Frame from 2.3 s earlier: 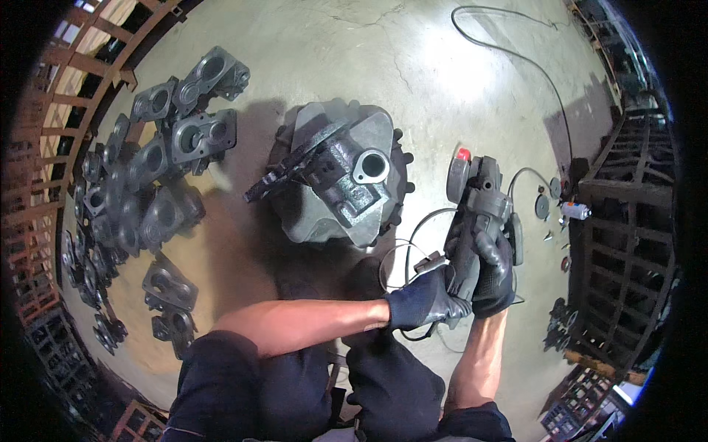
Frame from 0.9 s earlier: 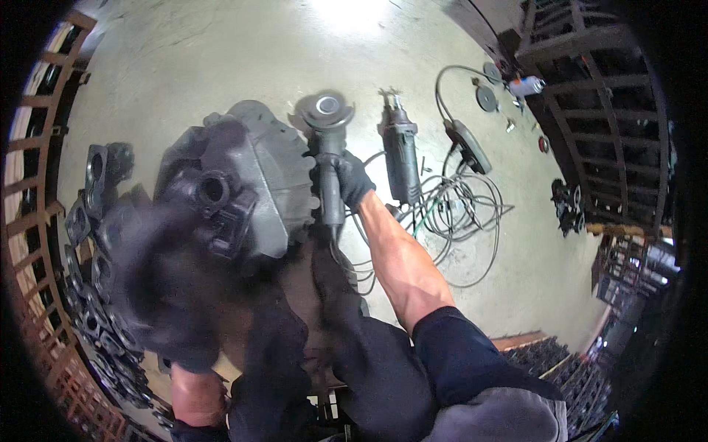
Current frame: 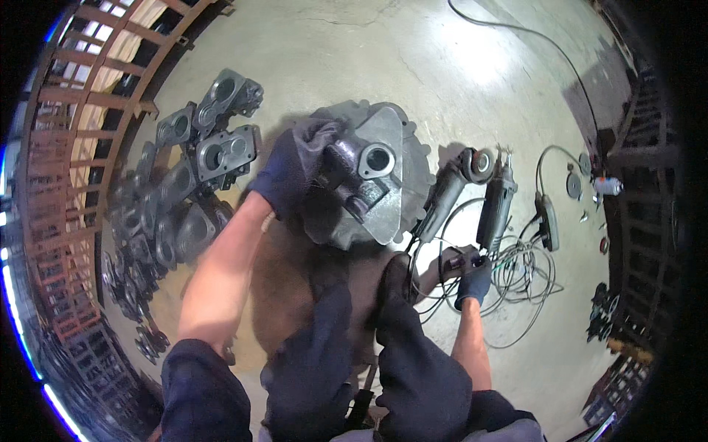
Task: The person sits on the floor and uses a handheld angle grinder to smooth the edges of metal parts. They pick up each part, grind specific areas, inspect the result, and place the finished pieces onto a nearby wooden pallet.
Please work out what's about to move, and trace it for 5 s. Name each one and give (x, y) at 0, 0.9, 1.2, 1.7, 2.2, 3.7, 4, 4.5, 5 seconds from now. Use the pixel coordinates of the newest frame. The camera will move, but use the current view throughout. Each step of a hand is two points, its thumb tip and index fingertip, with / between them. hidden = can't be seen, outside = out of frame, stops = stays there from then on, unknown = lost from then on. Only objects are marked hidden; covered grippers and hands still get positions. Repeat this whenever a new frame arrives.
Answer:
black flanged metal casting: (348, 171) (361, 172) (360, 176) (359, 178) (354, 175) (364, 199) (384, 283) hidden hidden
short metal cylinder plug: (470, 260) (476, 178) (402, 146) (388, 153) (378, 148) (456, 248) (475, 245) (475, 245) hidden
left hand: (330, 133)/(335, 122) (352, 124)/(348, 122) (351, 123)/(351, 120) (352, 124)/(349, 127) (352, 118)/(357, 114) (356, 198)/(353, 194) (516, 395)/(441, 389) unknown
right hand: (465, 254)/(476, 259) (480, 176)/(491, 158) (402, 155)/(420, 115) (386, 166)/(389, 129) (369, 139)/(376, 126) (458, 237)/(456, 237) (433, 326)/(431, 288) unknown

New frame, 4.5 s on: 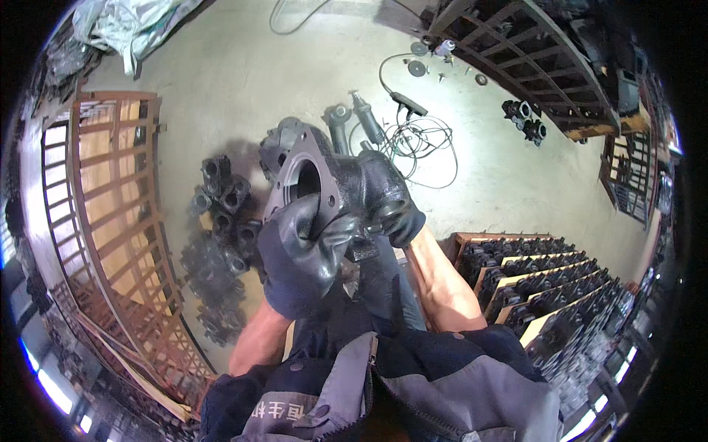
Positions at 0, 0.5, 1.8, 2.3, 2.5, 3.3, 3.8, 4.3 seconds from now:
black flanged metal casting: (337, 190) (365, 227) (516, 247) (591, 240) (603, 263) (632, 229) (644, 241) (647, 241)
left hand: (344, 216)/(328, 211) (297, 203)/(320, 187) (492, 225)/(503, 201) (599, 266)/(601, 245) (595, 295)/(609, 284) (641, 245)/(642, 237) (651, 238)/(650, 236) (656, 236)/(653, 237)
right hand: (343, 206)/(338, 174) (452, 254)/(432, 242) (575, 294)/(563, 278) (588, 257)/(585, 242) (597, 254)/(596, 242) (620, 234)/(621, 229) (639, 242)/(639, 238) (640, 246)/(639, 245)

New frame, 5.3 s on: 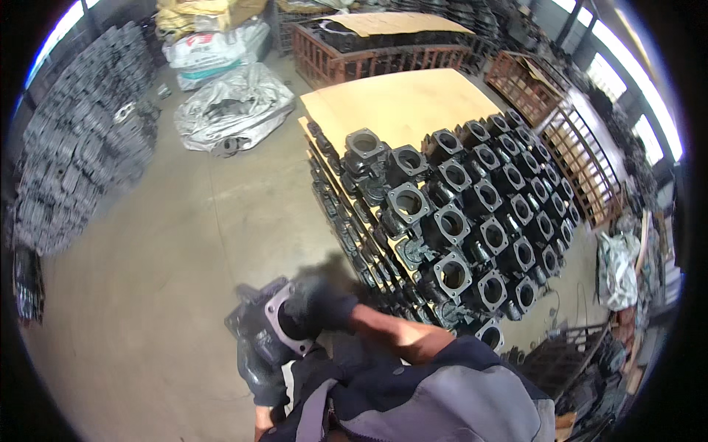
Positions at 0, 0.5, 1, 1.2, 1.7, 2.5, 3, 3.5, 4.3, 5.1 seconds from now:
black flanged metal casting: (271, 320) (368, 95) (400, 105) (405, 121) (404, 138) (403, 131) (404, 143) (405, 143) (406, 144) (409, 131)
left hand: (264, 343)/(249, 326) (335, 124)/(344, 127) (357, 158)/(359, 142) (357, 160)/(363, 147) (357, 158)/(363, 148) (378, 128)/(382, 125) (389, 138)/(393, 139) (388, 142)/(390, 145) (387, 142)/(391, 144) (391, 127)/(393, 134)
right hand: (290, 313)/(291, 305) (383, 85)/(390, 79) (420, 100)/(419, 96) (422, 117)/(420, 114) (418, 134)/(419, 136) (414, 131)/(413, 131) (406, 134)/(410, 135) (410, 131)/(409, 131) (409, 132)/(408, 133) (474, 311)/(476, 312)

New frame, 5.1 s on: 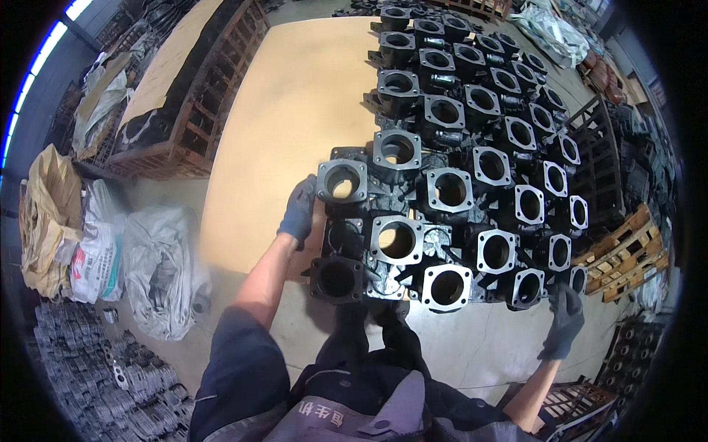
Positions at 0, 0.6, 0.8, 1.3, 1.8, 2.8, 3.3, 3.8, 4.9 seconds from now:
left hand: (314, 184)/(320, 181) (320, 193)/(327, 186) (326, 194)/(334, 188) (336, 203)/(339, 160) (569, 377)/(579, 364) (632, 257)/(633, 249) (612, 144)/(612, 134) (569, 59)/(567, 54) (483, 0)/outside
right hand: (562, 296)/(562, 290) (473, 378)/(472, 377) (460, 380)/(460, 380) (439, 412)/(433, 412) (508, 405)/(505, 404) (590, 336)/(590, 333) (605, 246)/(602, 246) (590, 150)/(589, 152) (540, 53)/(540, 57)

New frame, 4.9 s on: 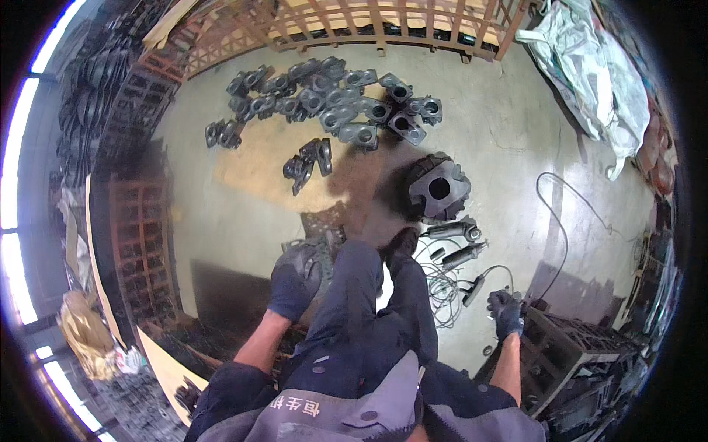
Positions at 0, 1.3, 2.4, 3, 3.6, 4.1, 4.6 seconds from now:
black flanged metal casting: (358, 135) (373, 152) (439, 193) stops
left hand: (316, 265)/(313, 251) (374, 144)/(368, 140) (449, 184)/(452, 184) (453, 182)/(456, 177) (432, 262)/(440, 250) (434, 266)/(444, 257) (442, 264)/(449, 266)
right hand: (491, 299)/(490, 299) (433, 272)/(434, 272) (451, 231)/(449, 239) (453, 239)/(452, 242) (462, 245)/(461, 240) (461, 240)/(465, 239) (455, 234)/(463, 237)

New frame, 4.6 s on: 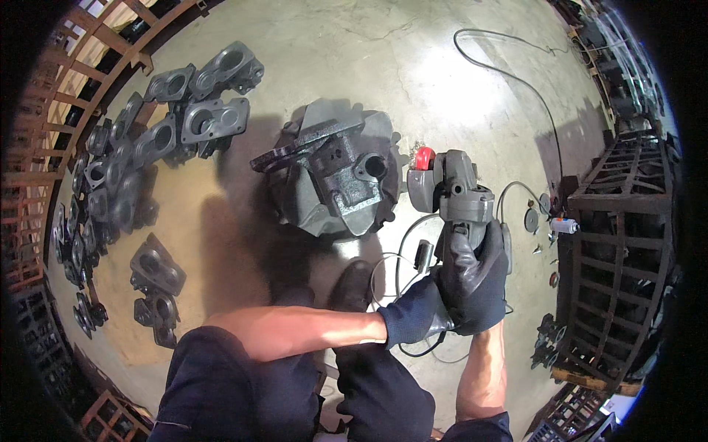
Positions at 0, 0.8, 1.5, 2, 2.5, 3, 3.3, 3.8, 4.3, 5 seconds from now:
angle grinder: (462, 215) (455, 210) (428, 205) (423, 203) (424, 200) (429, 208) (424, 210) (425, 210) (433, 205) (425, 192)
left hand: (463, 296)/(471, 279) (475, 322)/(474, 308) (476, 294)/(484, 268) (474, 284)/(485, 262) (472, 280)/(482, 262) (478, 289)/(488, 267) (476, 293)/(483, 266) (481, 302)/(484, 269) (480, 291)/(490, 264) (480, 293)/(485, 265)
right hand: (458, 233)/(470, 218) (446, 248)/(453, 218) (435, 247)/(444, 206) (425, 239)/(438, 206) (432, 238)/(442, 205) (435, 247)/(448, 211) (433, 248)/(442, 210) (434, 247)/(445, 216) (435, 243)/(449, 210) (432, 229)/(444, 203)

